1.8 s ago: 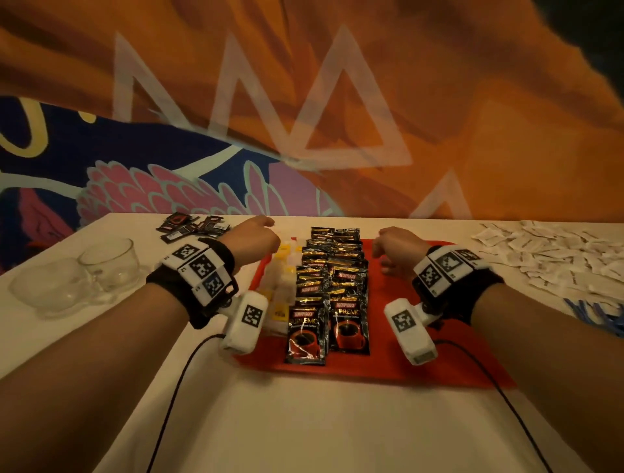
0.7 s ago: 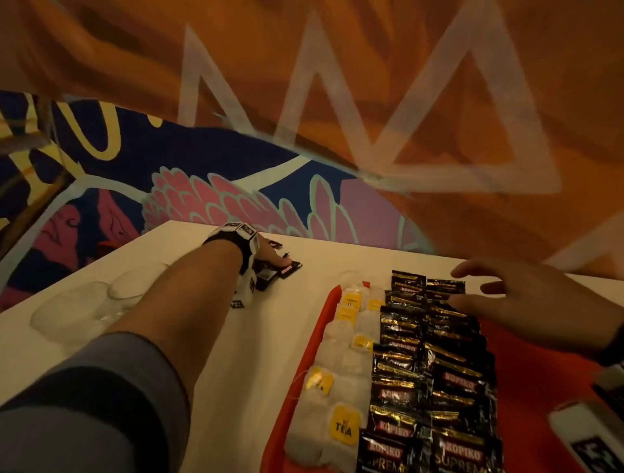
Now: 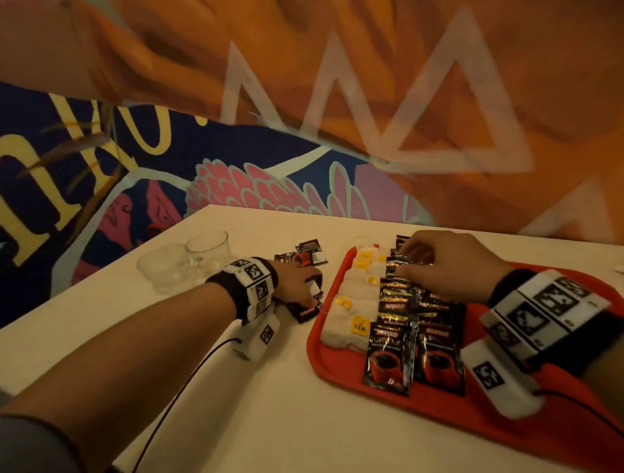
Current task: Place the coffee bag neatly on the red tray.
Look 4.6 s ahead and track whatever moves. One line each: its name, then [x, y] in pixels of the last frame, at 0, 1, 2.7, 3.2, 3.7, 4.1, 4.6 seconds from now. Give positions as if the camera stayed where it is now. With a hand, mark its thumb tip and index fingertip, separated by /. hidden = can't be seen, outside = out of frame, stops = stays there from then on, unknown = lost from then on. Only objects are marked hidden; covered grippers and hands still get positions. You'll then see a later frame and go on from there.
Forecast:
bunch of black coffee sachets: [304, 285] [194, 376] [155, 414] [134, 442] [148, 447] [139, 465] outside
left hand: [317, 300]/[318, 268] [265, 339]/[272, 308] [237, 362]/[249, 329] [239, 371]/[232, 332] [239, 393]/[239, 342] [236, 379]/[238, 342] [247, 377]/[244, 338]
right hand: [392, 269]/[398, 257] [273, 341]/[274, 307] [266, 344]/[273, 308] unknown

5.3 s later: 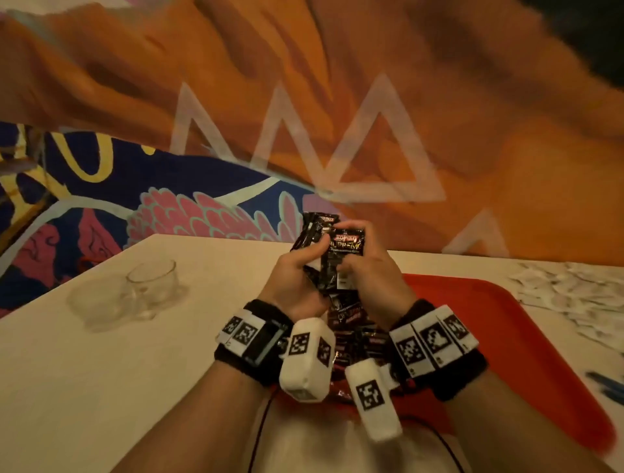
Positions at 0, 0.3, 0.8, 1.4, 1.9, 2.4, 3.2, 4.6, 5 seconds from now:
bunch of black coffee sachets: [329, 252] [336, 260] [345, 294] [322, 283] [329, 290] [336, 291] [330, 278] [347, 293] [347, 290]
left hand: [332, 243]/[357, 236] [339, 250]/[365, 242] [355, 282]/[371, 265] [326, 269]/[345, 253] [323, 240]/[360, 246] [344, 254]/[369, 260] [341, 269]/[336, 227] [313, 235]/[366, 253] [359, 277]/[378, 270]
right hand: [341, 272]/[332, 229] [343, 271]/[342, 232] [339, 362]/[322, 257] [335, 339]/[317, 284] [319, 347]/[328, 286] [320, 343]/[330, 261] [338, 308]/[344, 282] [333, 352]/[352, 283] [338, 342]/[359, 276]

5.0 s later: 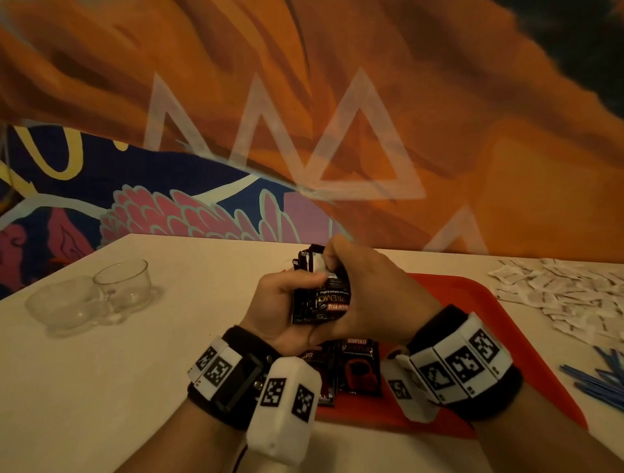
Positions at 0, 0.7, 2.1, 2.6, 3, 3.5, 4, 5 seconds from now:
bunch of black coffee sachets: [319, 289] [309, 289] [281, 288] [285, 289] [280, 289] [304, 331] [303, 323] [299, 286]
black Kopiko coffee sachet: hidden [331, 257] [363, 369] [360, 380] stops
left hand: [330, 274]/[351, 268] [334, 274]/[330, 239] [293, 268]/[294, 259] [296, 272]/[299, 262] [311, 282]/[305, 279] [304, 357]/[303, 354] [305, 355]/[304, 349] [329, 281]/[332, 265]
right hand: [310, 343]/[332, 274] [340, 274]/[342, 254] [371, 355]/[368, 344] [363, 364]/[368, 357] [360, 356]/[374, 349] [348, 371]/[373, 360] [345, 377]/[377, 368] [333, 294]/[343, 285]

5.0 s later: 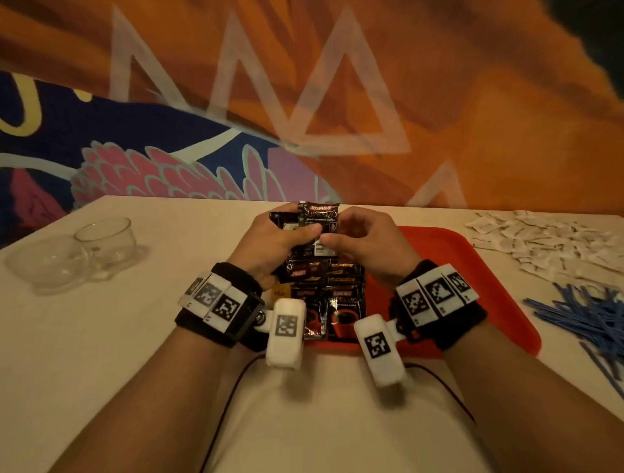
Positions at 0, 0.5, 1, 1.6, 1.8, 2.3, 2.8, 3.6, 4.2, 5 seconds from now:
bunch of black coffee sachets: [289, 234] [266, 215] [272, 222] [255, 246] [250, 245] [254, 250] [271, 233] [269, 245] [271, 249] [261, 248]
black Kopiko coffee sachet: [319, 226] [320, 222] [314, 218] [312, 275] [306, 309] [301, 312] stops
black Kopiko coffee sachet: hidden hidden hidden hidden hidden hidden hidden [310, 233] [309, 235] [345, 312]
left hand: [318, 228]/[320, 214] [297, 199]/[286, 204] [297, 208]/[301, 206] [273, 195]/[276, 212] [264, 201]/[263, 210] [267, 208]/[261, 216] [279, 224]/[287, 197] [267, 179]/[302, 211] [294, 204]/[296, 210] [284, 213]/[276, 215]
right hand: [321, 240]/[331, 232] [326, 224]/[328, 211] [320, 208]/[330, 197] [322, 274]/[330, 274] [319, 303]/[325, 293] [310, 311]/[323, 283] [297, 226]/[312, 226] [326, 220]/[314, 217] [314, 232]/[326, 212] [347, 308]/[359, 286]

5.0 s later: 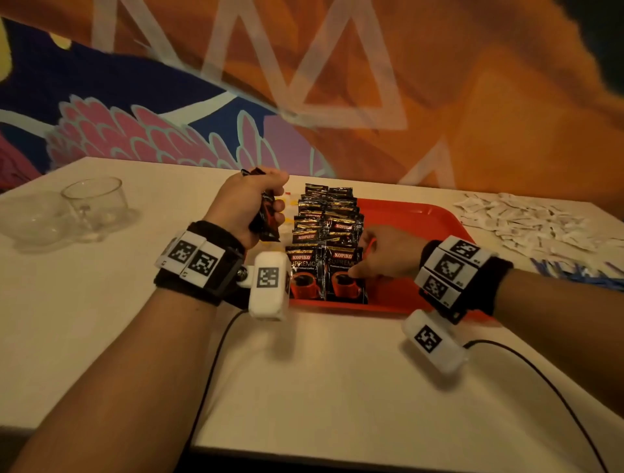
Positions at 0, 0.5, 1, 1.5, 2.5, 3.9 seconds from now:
bunch of black coffee sachets: [264, 211] [259, 217] [255, 243] [255, 223] [255, 217] hidden
black Kopiko coffee sachet: hidden hidden hidden hidden [305, 196] [309, 264]
left hand: [288, 176]/[281, 178] [284, 193]/[286, 193] [280, 226]/[283, 228] [272, 216]/[276, 203] [294, 178]/[289, 193] [312, 259]/[289, 267]
right hand: [345, 272]/[357, 253] [349, 278]/[358, 252] [372, 258]/[370, 263] [365, 230]/[364, 217] [306, 220]/[318, 220] [334, 268]/[350, 265]

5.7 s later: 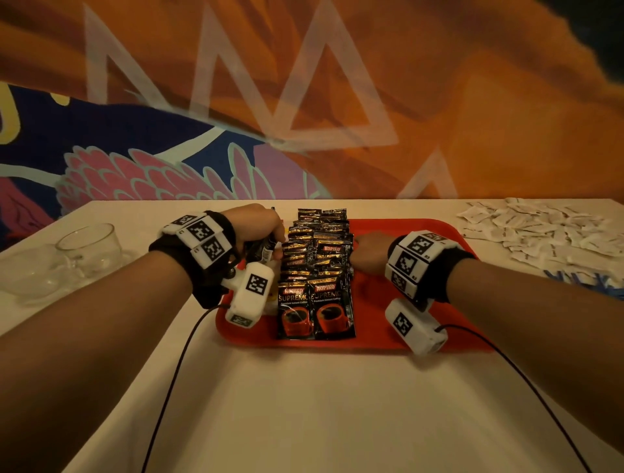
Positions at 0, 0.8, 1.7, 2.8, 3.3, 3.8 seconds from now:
bunch of black coffee sachets: [267, 246] [268, 228] [234, 208] [266, 259] [261, 247] [263, 236]
black Kopiko coffee sachet: hidden hidden [293, 207] [287, 309] [294, 314] [294, 314]
left hand: [277, 240]/[277, 241] [282, 211]/[290, 213] [275, 163]/[268, 201] [289, 279]/[280, 272] [284, 267]/[273, 256] [302, 212]/[298, 202]
right hand: [352, 260]/[356, 260] [322, 231]/[331, 235] [302, 219]/[299, 208] [316, 294]/[323, 293] [320, 299]/[326, 296] [285, 253]/[298, 248]

